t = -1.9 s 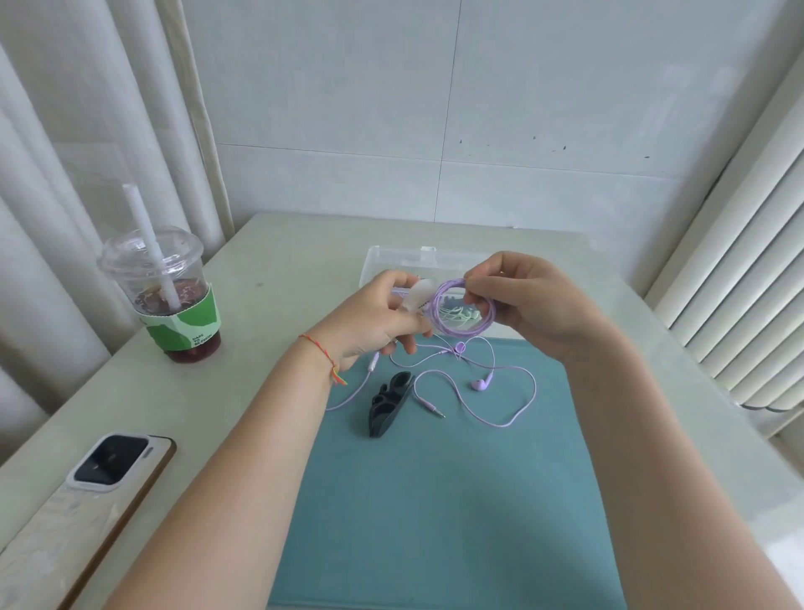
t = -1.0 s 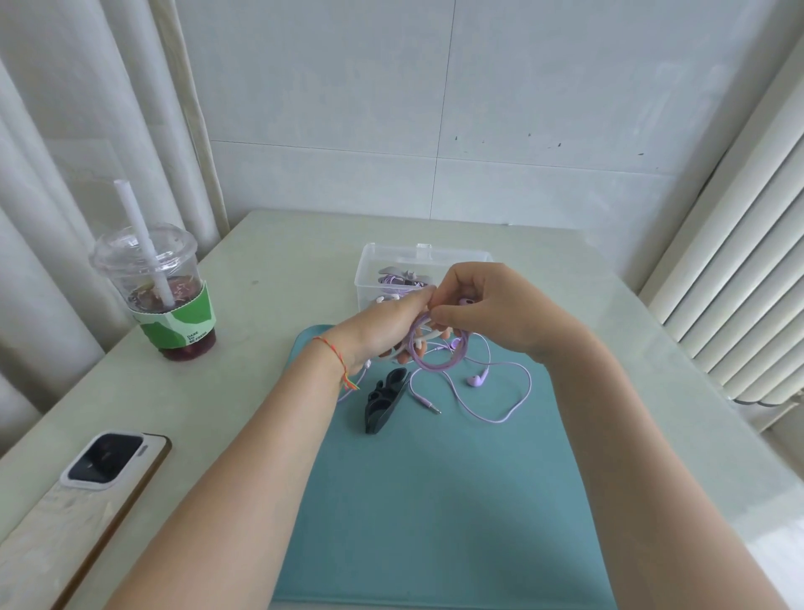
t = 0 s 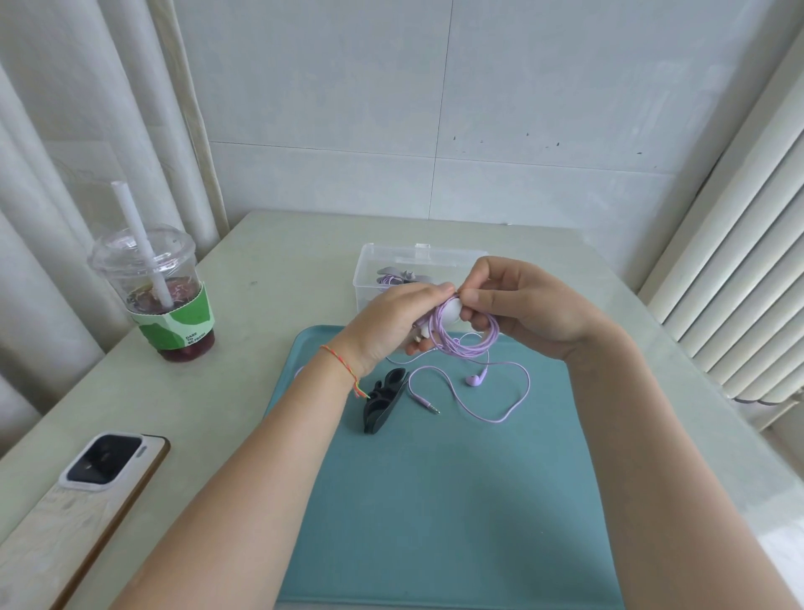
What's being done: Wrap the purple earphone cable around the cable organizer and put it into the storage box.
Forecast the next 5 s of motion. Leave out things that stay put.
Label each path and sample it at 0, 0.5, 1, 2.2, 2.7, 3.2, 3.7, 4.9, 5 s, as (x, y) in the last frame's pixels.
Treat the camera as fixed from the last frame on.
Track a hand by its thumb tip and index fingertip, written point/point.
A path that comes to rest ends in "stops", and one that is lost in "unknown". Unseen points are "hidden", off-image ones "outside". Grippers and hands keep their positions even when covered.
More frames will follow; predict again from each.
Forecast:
purple earphones: (464, 330) (447, 324) (451, 321) (439, 308) (429, 291) (433, 274) (430, 278) (433, 266) (427, 263)
white cable organizer: (438, 316) (429, 304) (436, 310) (429, 297) (419, 282) (417, 268) (414, 272) (414, 264) (409, 262)
left hand: (451, 283)/(459, 317) (422, 297)/(441, 298) (452, 280)/(438, 292) (419, 271)/(408, 288) (392, 260)/(383, 282) (392, 253)/(387, 269) (394, 255)/(383, 271) (398, 252)/(390, 264) (390, 250)/(385, 263)
right hand: (460, 301)/(469, 300) (446, 299)/(453, 304) (447, 297)/(456, 300) (452, 296)/(439, 287) (454, 302)/(444, 306) (456, 274)/(451, 278) (452, 280)/(440, 291) (449, 275)/(431, 274) (446, 273)/(426, 273)

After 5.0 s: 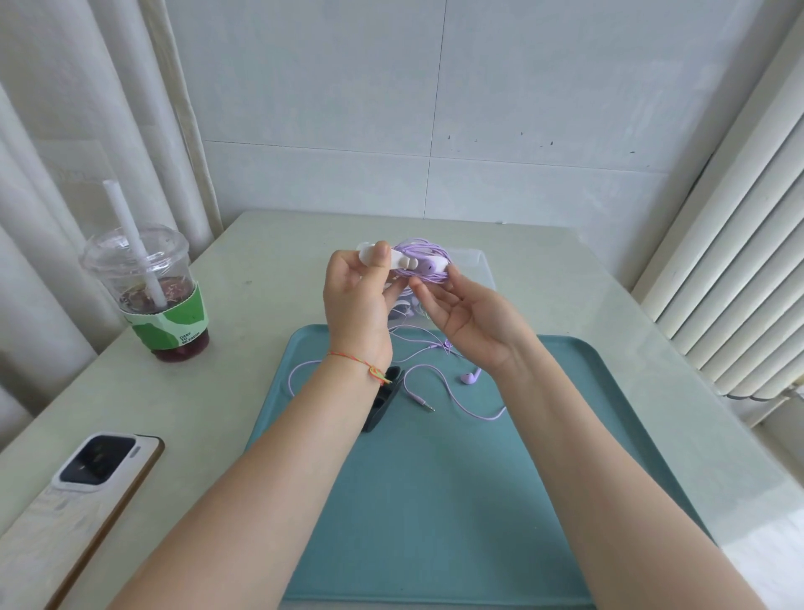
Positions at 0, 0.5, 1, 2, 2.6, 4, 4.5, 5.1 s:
purple earphones: (421, 262) (412, 285) (415, 298) (407, 294) (408, 294) (396, 271) (405, 285) (429, 280)
white cable organizer: (403, 260) (405, 268) (405, 271) (403, 280) (401, 279) (382, 257) (378, 272) (395, 258)
left hand: (384, 249)/(379, 262) (399, 255)/(387, 265) (421, 262)/(404, 276) (393, 254)/(381, 270) (393, 257)/(386, 269) (431, 294)/(437, 291) (437, 313)/(435, 304) (428, 293)/(432, 294)
right hand: (440, 272)/(420, 272) (467, 302)/(443, 289) (431, 296)/(429, 269) (444, 290)/(435, 269) (449, 283)/(434, 278) (427, 278)/(426, 277) (433, 287)/(432, 287) (443, 263)/(443, 267)

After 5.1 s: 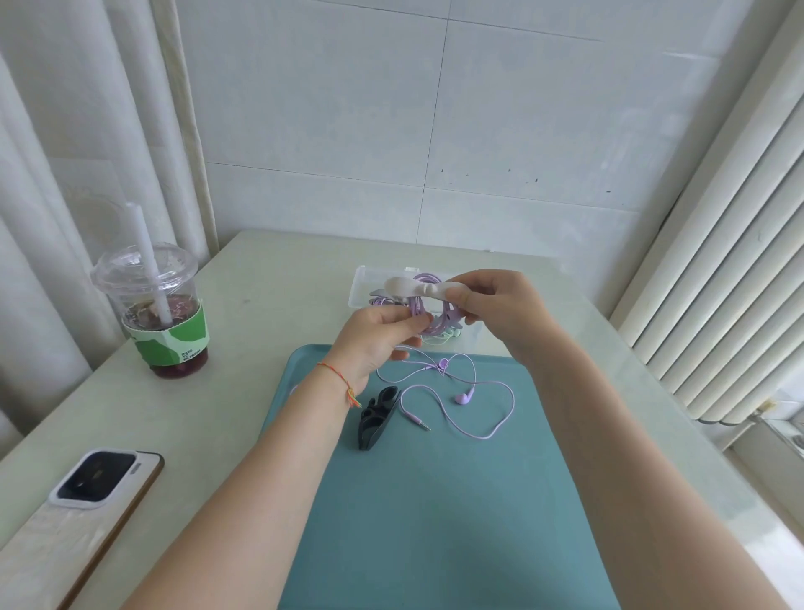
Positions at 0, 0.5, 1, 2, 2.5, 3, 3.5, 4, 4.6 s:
purple earphones: (433, 306) (446, 272) (397, 292) (408, 321) stops
white cable organizer: (421, 289) (449, 254) (390, 269) (413, 302) stops
purple earphones: (447, 392) (447, 392) (447, 392) (447, 392) (445, 382) (455, 372) (450, 377) stops
left hand: (427, 316)/(431, 317) (383, 293)/(387, 294) (352, 291)/(360, 280) (381, 344)/(394, 330) (391, 334)/(392, 346) (390, 322)/(389, 328) (417, 320)/(424, 329) (381, 309)/(369, 329) (421, 301)/(419, 317)
right hand: (442, 290)/(442, 293) (453, 261)/(457, 267) (412, 289)/(427, 303) (400, 317)/(405, 324) (454, 310)/(440, 310) (473, 299)/(453, 298) (438, 312)/(433, 271) (492, 288)/(485, 303) (431, 310)/(425, 321)

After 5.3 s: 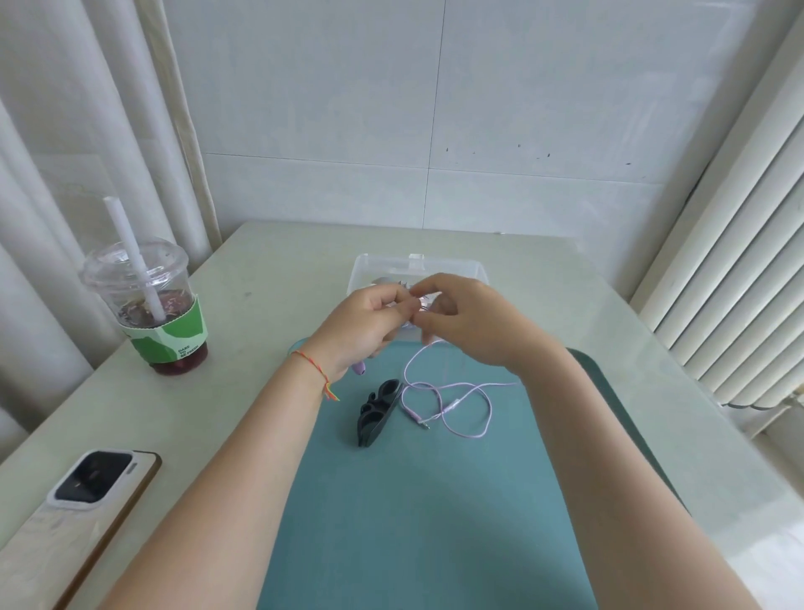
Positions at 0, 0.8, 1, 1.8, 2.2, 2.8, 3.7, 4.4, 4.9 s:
purple earphones: (433, 381) (435, 379) (431, 362) (434, 374) (430, 381) (415, 349) (390, 343) (421, 355) (420, 357)
left hand: (417, 298)/(416, 320) (422, 288)/(450, 300) (387, 257)/(415, 246) (406, 282)/(427, 301) (433, 294)/(443, 330) (380, 256)/(404, 243) (358, 266)/(380, 260) (404, 279)/(394, 307) (419, 304)/(417, 327)
right hand: (416, 312)/(409, 301) (440, 289)/(432, 300) (398, 321)/(402, 346) (422, 305)/(428, 323) (440, 277)/(441, 292) (410, 323)/(407, 347) (403, 348)/(387, 366) (416, 302)/(414, 313) (428, 300)/(426, 309)

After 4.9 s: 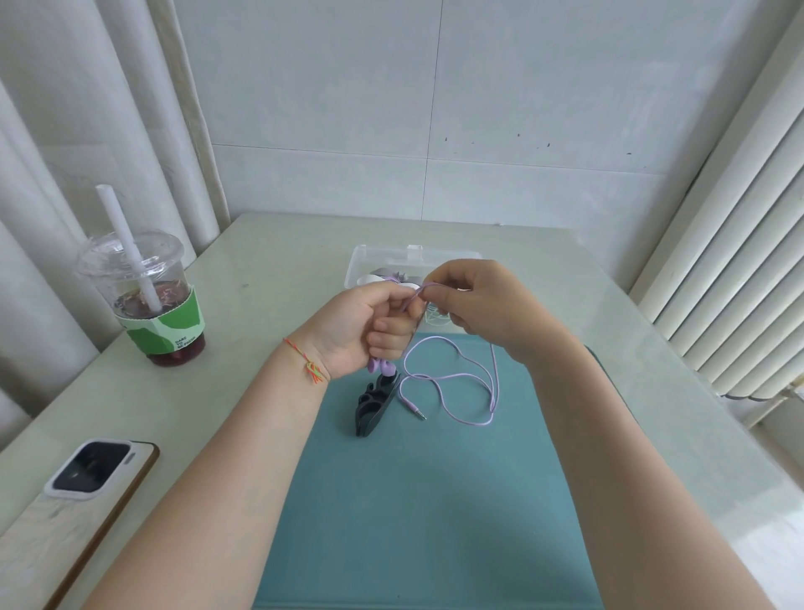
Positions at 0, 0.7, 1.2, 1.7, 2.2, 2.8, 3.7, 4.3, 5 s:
purple earphones: (418, 347) (403, 325) (378, 304) (387, 333) (409, 315) (378, 299) (403, 301) (388, 326) (404, 297)
left hand: (417, 294)/(415, 316) (380, 245)/(407, 240) (339, 234)/(368, 223) (395, 275)/(413, 295) (397, 256)/(409, 270) (354, 241)/(374, 233) (383, 244)/(410, 239) (403, 279)/(418, 293) (389, 246)/(415, 244)
right hand: (426, 289)/(424, 298) (412, 298)/(400, 318) (387, 340)/(377, 366) (410, 296)/(417, 316) (426, 292)/(426, 313) (387, 348)/(378, 367) (410, 317)/(406, 340) (415, 297)/(415, 319) (421, 316)/(422, 340)

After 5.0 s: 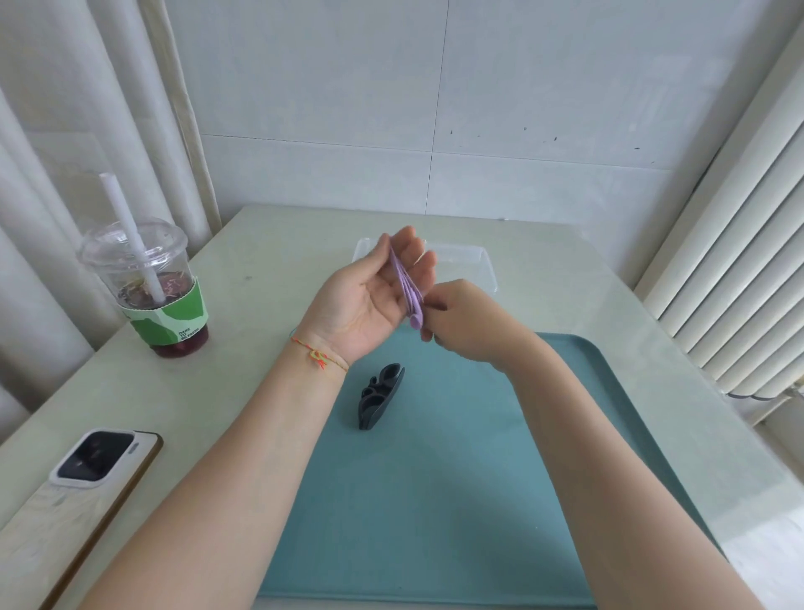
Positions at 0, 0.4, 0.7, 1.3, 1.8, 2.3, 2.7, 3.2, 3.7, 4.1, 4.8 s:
purple earphones: (408, 291) (382, 288) (394, 326) (397, 302) (399, 296) (412, 314) (421, 319) (450, 316) (436, 318) (435, 315) (424, 319)
black cable organizer: (381, 396) (381, 396) (381, 396) (381, 396) (381, 396) (381, 396) (381, 396) (382, 357) (374, 306) (376, 300) (385, 304)
left hand: (394, 239)/(420, 237) (367, 242)/(391, 235) (417, 287)/(430, 313) (380, 248)/(358, 287) (373, 246)/(372, 286) (402, 261)/(388, 302) (410, 273)/(417, 308) (394, 333)/(375, 339) (376, 261)/(392, 288) (398, 268)/(388, 267) (385, 248)/(411, 289)
right hand: (425, 309)/(426, 333) (398, 334)/(388, 353) (433, 279)/(433, 292) (418, 284)/(400, 302) (420, 287)/(408, 302) (425, 277)/(404, 277) (430, 287)/(416, 291) (457, 284)/(444, 289) (433, 286)/(420, 293) (433, 285)/(421, 289) (423, 287)/(412, 294)

